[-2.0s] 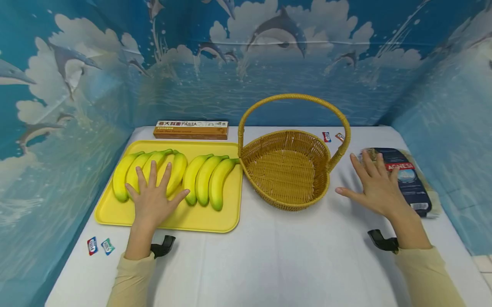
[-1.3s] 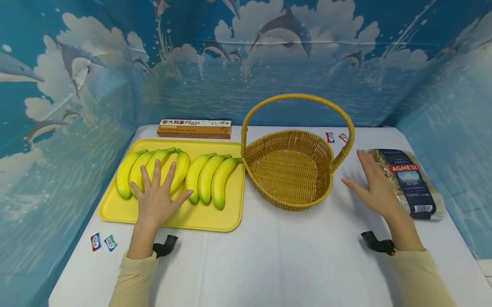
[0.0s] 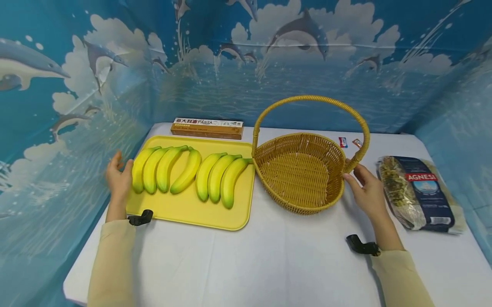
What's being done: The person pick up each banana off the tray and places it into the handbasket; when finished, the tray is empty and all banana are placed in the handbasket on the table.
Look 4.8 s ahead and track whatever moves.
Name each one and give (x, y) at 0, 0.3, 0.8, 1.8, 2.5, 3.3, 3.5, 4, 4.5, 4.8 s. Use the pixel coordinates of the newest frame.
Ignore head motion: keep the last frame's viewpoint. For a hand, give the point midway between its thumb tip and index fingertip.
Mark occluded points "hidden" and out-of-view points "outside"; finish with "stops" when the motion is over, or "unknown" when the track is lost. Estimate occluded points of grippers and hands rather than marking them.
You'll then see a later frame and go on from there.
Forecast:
yellow banana: (139, 167) (140, 165) (140, 164) (267, 157) (285, 150) (286, 152) (286, 152) stops
left hand: (131, 155) (139, 160) (142, 165) (266, 163) (292, 148) (291, 150) (290, 150) (299, 151) (224, 149) (164, 143)

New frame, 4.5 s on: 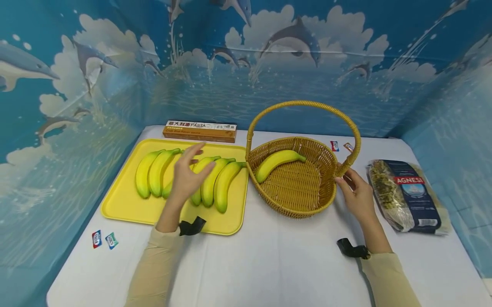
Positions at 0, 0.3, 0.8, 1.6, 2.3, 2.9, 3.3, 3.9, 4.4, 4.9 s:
yellow banana: (276, 159) (276, 159) (276, 159) (276, 159) (276, 159) (273, 179) (276, 173) (287, 155) stops
yellow banana: (143, 171) (143, 171) (145, 168) (144, 166) (207, 162) (287, 152) (288, 156) (289, 160) (289, 162) (287, 165)
left hand: (218, 153) (156, 146) (143, 158) (145, 166) (212, 163) (293, 153) (295, 156) (296, 160) (295, 162) (294, 164)

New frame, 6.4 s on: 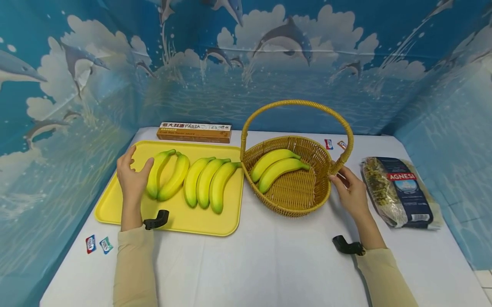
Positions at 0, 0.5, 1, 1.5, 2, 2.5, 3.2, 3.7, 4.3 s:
yellow banana: (155, 172) (155, 172) (154, 169) (154, 155) (217, 153) (286, 159) (287, 169) (288, 172) (290, 177)
left hand: (153, 152) (157, 162) (159, 167) (158, 154) (222, 154) (292, 161) (296, 168) (296, 172) (297, 173)

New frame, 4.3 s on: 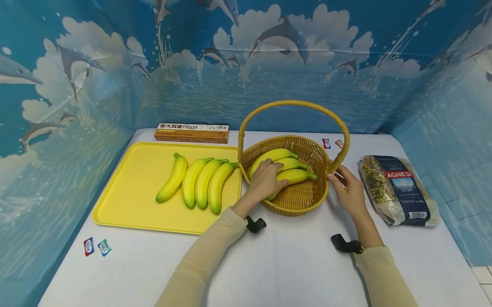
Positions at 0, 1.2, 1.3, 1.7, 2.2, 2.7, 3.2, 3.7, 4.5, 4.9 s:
yellow banana: (176, 179) (176, 179) (176, 179) (176, 179) (177, 175) (179, 166) (245, 171) (296, 172) (303, 183) (302, 190)
left hand: (295, 173) (171, 152) (170, 154) (178, 162) (184, 171) (186, 162) (247, 172) (301, 174) (310, 185) (308, 184)

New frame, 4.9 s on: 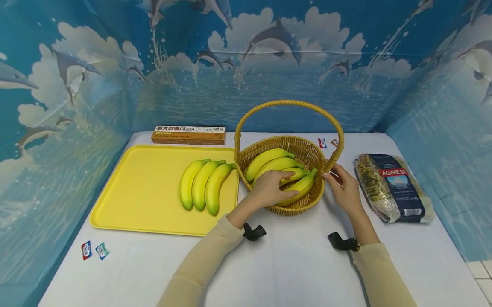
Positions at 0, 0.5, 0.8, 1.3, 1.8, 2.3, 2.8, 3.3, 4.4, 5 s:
yellow banana: (187, 182) (187, 182) (187, 182) (187, 182) (189, 178) (185, 174) (229, 163) (270, 148) (270, 148) (265, 152)
left hand: (304, 183) (251, 166) (196, 157) (190, 162) (198, 172) (193, 170) (238, 162) (278, 147) (277, 147) (281, 155)

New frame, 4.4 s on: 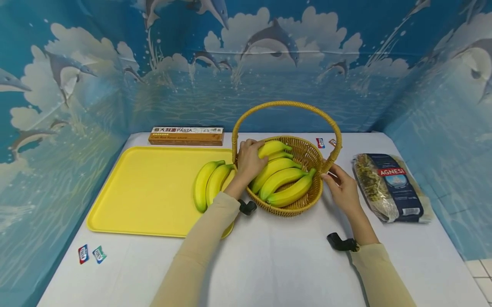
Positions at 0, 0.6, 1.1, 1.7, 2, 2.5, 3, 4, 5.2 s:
yellow banana: (201, 182) (201, 182) (201, 182) (201, 182) (201, 182) (202, 181) (190, 168) (268, 154) (273, 163)
left hand: (275, 148) (279, 156) (208, 157) (197, 166) (204, 172) (208, 177) (197, 167) (274, 153) (281, 159)

